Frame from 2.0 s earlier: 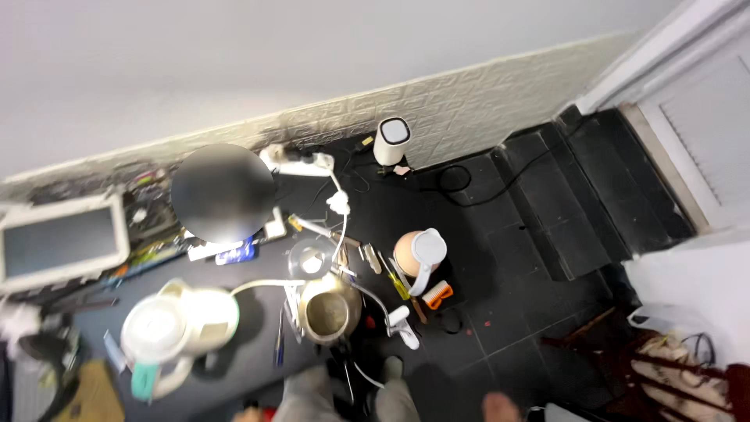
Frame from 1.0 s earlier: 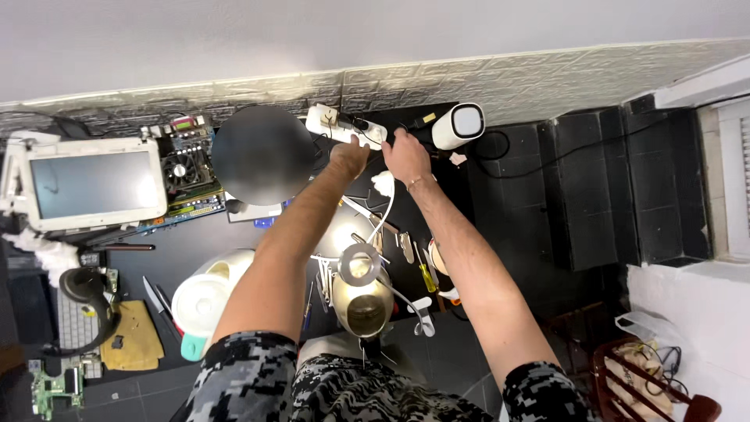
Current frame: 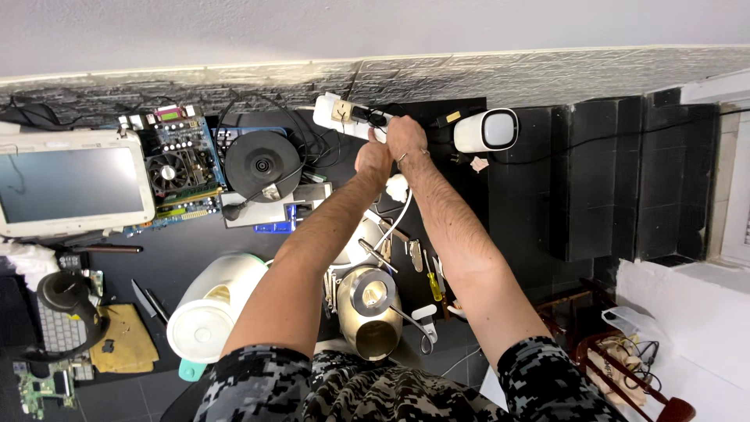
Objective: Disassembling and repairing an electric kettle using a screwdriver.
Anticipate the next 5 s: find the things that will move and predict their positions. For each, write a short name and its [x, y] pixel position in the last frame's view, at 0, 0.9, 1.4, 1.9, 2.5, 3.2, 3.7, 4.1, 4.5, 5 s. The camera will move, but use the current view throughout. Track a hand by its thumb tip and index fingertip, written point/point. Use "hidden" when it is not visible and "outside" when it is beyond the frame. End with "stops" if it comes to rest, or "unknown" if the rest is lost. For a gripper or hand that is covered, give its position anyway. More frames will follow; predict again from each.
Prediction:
white kettle plug with cord: [396, 135] [403, 133] [410, 142] [410, 142] [412, 146] [440, 144] [452, 173] [434, 210] [455, 218] [472, 307]
white power strip: [353, 120] [357, 118] [353, 118] [350, 117] [353, 118] [360, 119] [367, 132] stops
left hand: [379, 163]/[386, 137] [386, 160]/[387, 151] [387, 112]/[386, 115] [386, 117]/[387, 124] [389, 119]/[390, 127] [382, 122]/[384, 119] [343, 142]/[357, 133] [321, 225]/[333, 215] [311, 220]/[307, 205] outside/[196, 419]
right hand: [394, 126]/[399, 131] [401, 130]/[401, 137] [405, 129]/[400, 136] [405, 131]/[402, 139] [405, 134]/[402, 144] [438, 159]/[432, 161] [443, 200]/[437, 196] [426, 232]/[423, 227] [439, 231]/[443, 230] [436, 294]/[474, 314]

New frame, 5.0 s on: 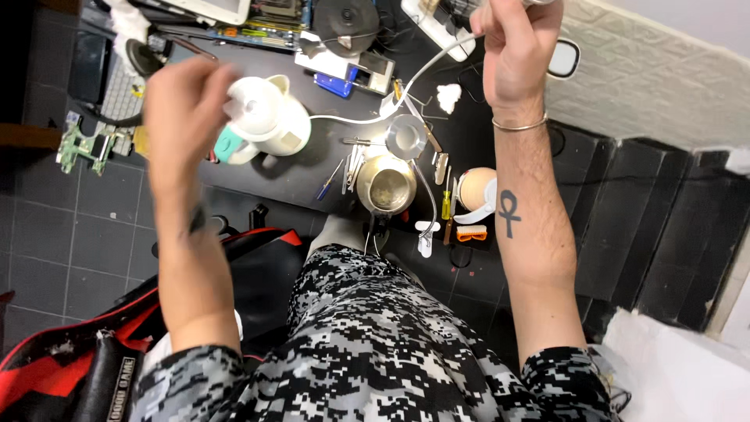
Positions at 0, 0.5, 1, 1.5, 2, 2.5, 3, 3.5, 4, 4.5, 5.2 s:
white electric kettle with teal handle: [267, 120] [267, 120] [267, 120] [267, 120] [267, 120] [263, 120] [265, 123] [264, 130] [256, 120] [255, 124] [248, 120]
white kettle plug with cord: [516, 6] [333, 160] [189, 281] [268, 231] [309, 173] [321, 160] [325, 162] [324, 163] [318, 166] [260, 192] [252, 198]
black and red gaming chair: [146, 334] [146, 334] [146, 334] [146, 334] [146, 334] [146, 334] [146, 334] [146, 334] [146, 334] [146, 334] [187, 236]
left hand: [233, 72]/[246, 83] [160, 265]/[168, 259] [253, 287]/[229, 267] [176, 218]/[178, 221] [219, 161]/[216, 152] [214, 129]/[234, 110] [229, 82]/[252, 97] [224, 95]/[247, 105] [226, 88]/[247, 101] [213, 104]/[241, 113] [170, 235]/[138, 215]

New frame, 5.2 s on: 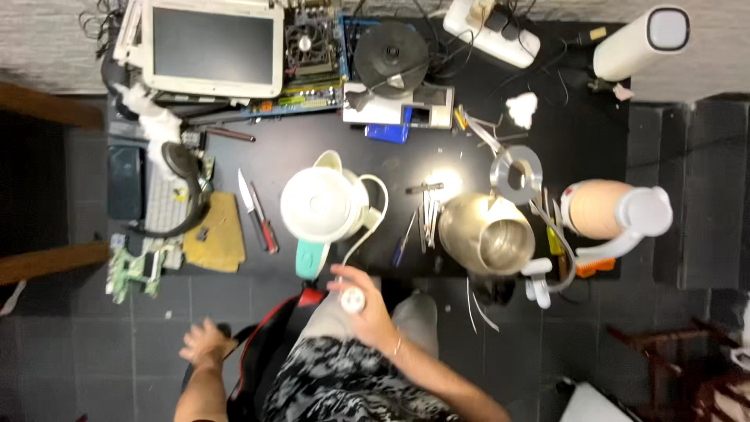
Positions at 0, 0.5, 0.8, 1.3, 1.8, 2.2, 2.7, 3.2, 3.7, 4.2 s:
white electric kettle with teal handle: [326, 204] [326, 204] [326, 204] [324, 212] [333, 216] [327, 268] [328, 252] [331, 299] [410, 345] [460, 333]
white kettle plug with cord: [353, 300] [379, 313] [388, 325] [324, 293] [340, 286] [344, 346] [344, 357] [355, 417] outside [483, 411]
black and red gaming chair: [272, 346] [277, 327] [283, 325] [263, 396] stops
left hand: [245, 340]/[209, 325] [242, 326]/[230, 321] [245, 318]/[239, 317] [297, 292]/[303, 282] [313, 285]/[328, 276] [302, 283]/[320, 288] [291, 289]/[313, 291] [299, 323]/[322, 321] [370, 335]/[386, 344] [451, 317]/[460, 325]
right hand: [340, 295]/[328, 286] [366, 296]/[360, 291] [379, 304]/[375, 290] [304, 296]/[316, 270] [321, 282]/[328, 272] [327, 334]/[326, 333] [325, 350]/[341, 334] [341, 409]/[337, 396] outside [482, 392]/[470, 386]

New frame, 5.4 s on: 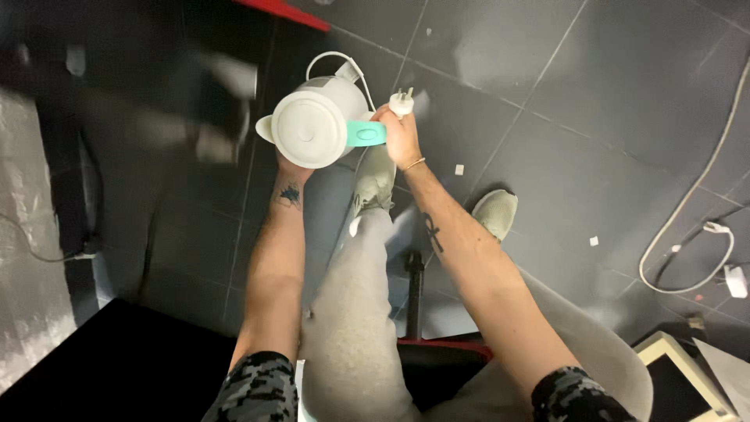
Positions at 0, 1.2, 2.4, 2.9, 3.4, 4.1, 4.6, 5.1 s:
white electric kettle with teal handle: [319, 123] [291, 76] [285, 95] stops
white kettle plug with cord: [402, 103] [358, 57] [375, 7] [359, 32] stops
left hand: [296, 127]/[309, 118] [305, 156]/[328, 161] [369, 152]/[349, 130] [349, 185]/[340, 180] [327, 190]/[335, 187] outside/[249, 391] outside unknown
right hand: [381, 115]/[370, 121] [335, 75]/[331, 80] [377, 66]/[376, 41] [403, 154]/[403, 159] [444, 160]/[444, 153] [474, 325]/[523, 275] [336, 301]/[321, 277] [238, 395]/[213, 380]

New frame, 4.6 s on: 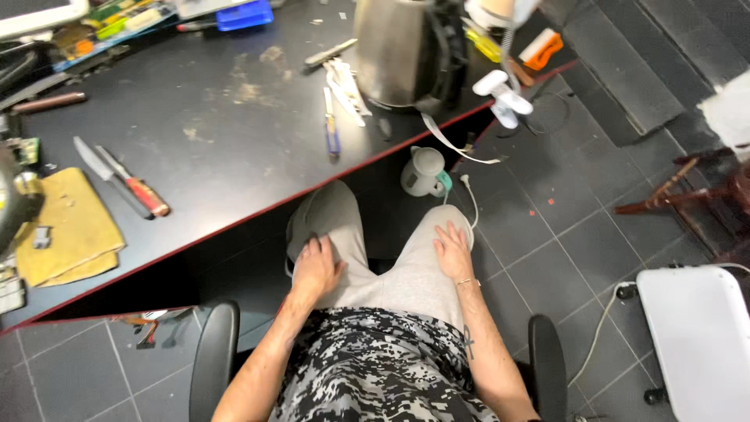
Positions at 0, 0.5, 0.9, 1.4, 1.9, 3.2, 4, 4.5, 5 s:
lidless stainless steel kettle: [408, 53] [408, 53] [408, 53] [408, 53] [408, 53] [417, 48] [322, 83] [247, 186] [235, 191]
left hand: [345, 265]/[324, 237] [305, 208]/[307, 212] [232, 182]/[229, 173] [312, 205]/[297, 190] [291, 201]/[296, 203] [282, 198]/[287, 198] [299, 219]/[195, 169] [243, 222]/[145, 211] [180, 213]/[178, 183]
right hand: [436, 240]/[435, 226] [370, 234]/[372, 215] [341, 206]/[355, 193] [354, 201]/[365, 191] [412, 238]/[395, 217] [474, 60]/[462, 93] [389, 184]/[387, 186] [317, 282]/[333, 267] [291, 290]/[314, 266]

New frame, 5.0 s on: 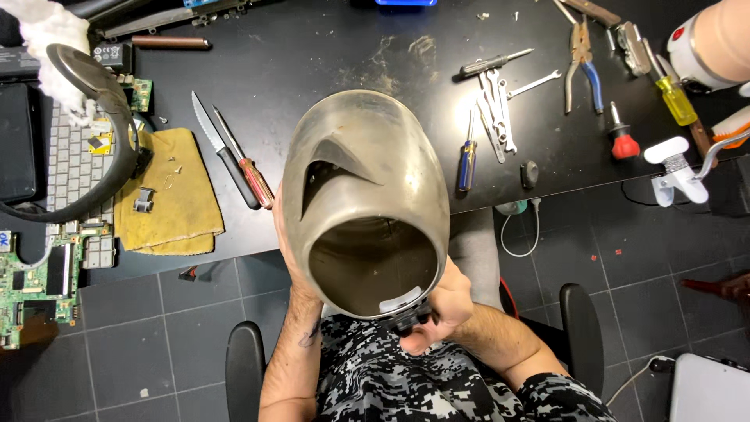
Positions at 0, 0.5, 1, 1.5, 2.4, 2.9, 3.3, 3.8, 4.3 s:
lidless stainless steel kettle: [364, 202] [363, 146] [357, 123] [361, 118] [363, 135] stops
left hand: [298, 208]/[297, 167] [353, 213]/[287, 170] [350, 205]/[287, 158] [345, 204]/[298, 161] [385, 275]/[390, 272] [386, 244]/[390, 242] [389, 239]/[386, 237] [388, 227]/[384, 235] [384, 223]/[376, 209]
right hand: [409, 342]/[421, 305] [400, 266]/[402, 277] [382, 216]/[390, 254] [368, 200]/[369, 228] [409, 290]/[407, 287] [413, 264]/[408, 261] [408, 243]/[421, 230] [396, 226]/[408, 227] [389, 209]/[394, 195]

